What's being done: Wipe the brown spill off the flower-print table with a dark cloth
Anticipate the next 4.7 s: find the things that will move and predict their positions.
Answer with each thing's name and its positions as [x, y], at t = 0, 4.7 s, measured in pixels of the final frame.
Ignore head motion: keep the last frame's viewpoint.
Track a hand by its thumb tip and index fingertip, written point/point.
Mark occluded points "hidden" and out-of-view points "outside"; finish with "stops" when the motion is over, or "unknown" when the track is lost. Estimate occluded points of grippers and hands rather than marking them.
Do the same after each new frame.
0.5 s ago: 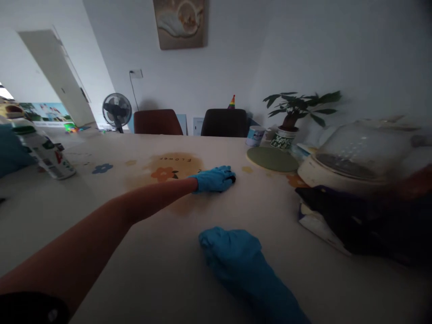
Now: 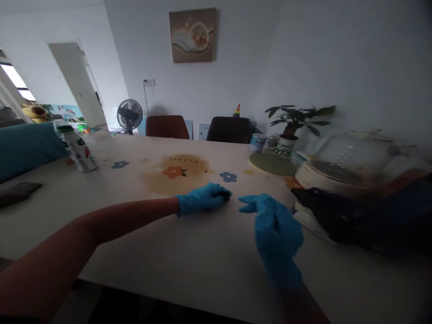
small dark cloth: [225, 195] [230, 225]
left hand: [226, 198]/[231, 196] [222, 216]/[237, 206]

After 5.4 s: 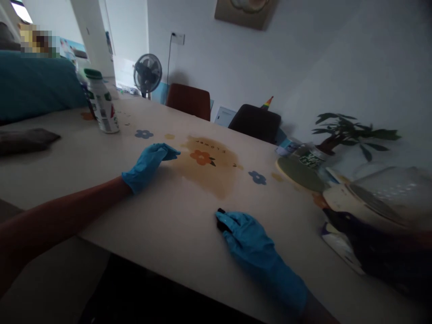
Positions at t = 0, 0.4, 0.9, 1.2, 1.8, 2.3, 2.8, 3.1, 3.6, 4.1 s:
small dark cloth: [222, 221] [230, 183] [245, 155] [243, 157] [227, 185] [172, 163] [159, 147] [173, 159] [246, 186] [203, 185]
left hand: [171, 149]/[174, 153] [172, 151]/[176, 161] [171, 149]/[168, 152] [173, 149]/[173, 155] [153, 140]/[156, 137] [144, 132]/[147, 131] [144, 133]/[145, 134] [146, 136]/[145, 136] [144, 138]/[144, 136] [146, 133]/[146, 135]
right hand: [227, 227]/[215, 211] [232, 187]/[226, 179] [245, 156]/[242, 157] [245, 158]/[241, 154] [230, 190]/[223, 181] [175, 168]/[170, 159] [159, 148]/[158, 147] [173, 163]/[171, 156] [247, 190]/[241, 180] [203, 193]/[196, 180]

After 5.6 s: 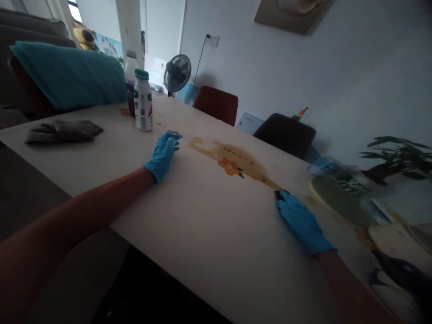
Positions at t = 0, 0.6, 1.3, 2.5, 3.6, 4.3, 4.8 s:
small dark cloth: [279, 197] [220, 161] [187, 153] [205, 195] hidden hidden [258, 177]
left hand: [175, 139]/[174, 139] [176, 136]/[175, 137] [170, 135]/[170, 134] [168, 133]/[166, 133] [168, 132]/[164, 134] [168, 135]/[167, 135] [169, 137]/[169, 137]
right hand: [282, 202]/[277, 191] [220, 162]/[218, 157] [188, 155]/[184, 149] [204, 203]/[199, 187] unknown

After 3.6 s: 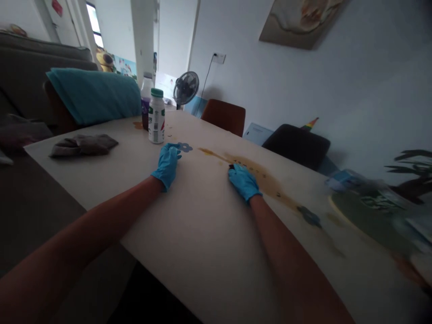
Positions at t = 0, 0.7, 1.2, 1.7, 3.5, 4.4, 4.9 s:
small dark cloth: hidden hidden [271, 191] [214, 157] hidden [221, 149] [260, 164]
left hand: [178, 145]/[174, 147] [178, 148]/[177, 148] [179, 149]/[180, 149] [181, 148]/[179, 149] [181, 151]/[181, 151] stops

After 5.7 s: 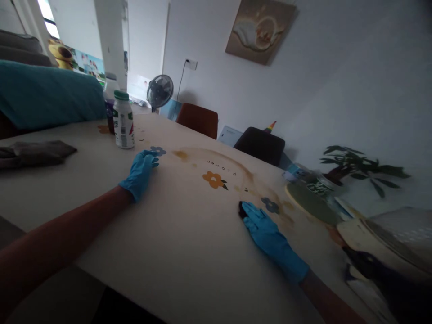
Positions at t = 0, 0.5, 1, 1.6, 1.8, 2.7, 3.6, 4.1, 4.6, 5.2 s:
small dark cloth: [242, 211] [268, 203] [251, 172] [217, 175] [214, 177] hidden [203, 150] [169, 174] [167, 179] [165, 187]
left hand: [153, 154]/[152, 155] [152, 155]/[153, 155] [153, 155]/[152, 155] [153, 155]/[153, 156] [153, 155]/[151, 156] [158, 154]/[156, 155] [154, 154]/[155, 154] [141, 145]/[141, 146] [139, 145]/[137, 146] [137, 146]/[134, 145]
right hand: [245, 217]/[238, 205] [271, 201]/[265, 202] [251, 172]/[248, 172] [219, 179]/[210, 171] [218, 179]/[209, 171] unknown

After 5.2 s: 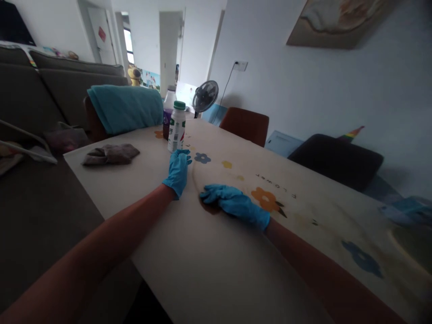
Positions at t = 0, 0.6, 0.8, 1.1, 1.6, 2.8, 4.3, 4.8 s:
small dark cloth: [209, 201] [250, 223] [205, 209] [257, 232] [340, 281] [274, 195] [378, 250] [320, 201]
right hand: [216, 206]/[207, 205] [246, 213]/[237, 194] [211, 218]/[199, 201] [260, 249]/[250, 224] [344, 295]/[332, 268] [265, 196]/[268, 195] [354, 241]/[361, 246] [323, 204]/[312, 198]

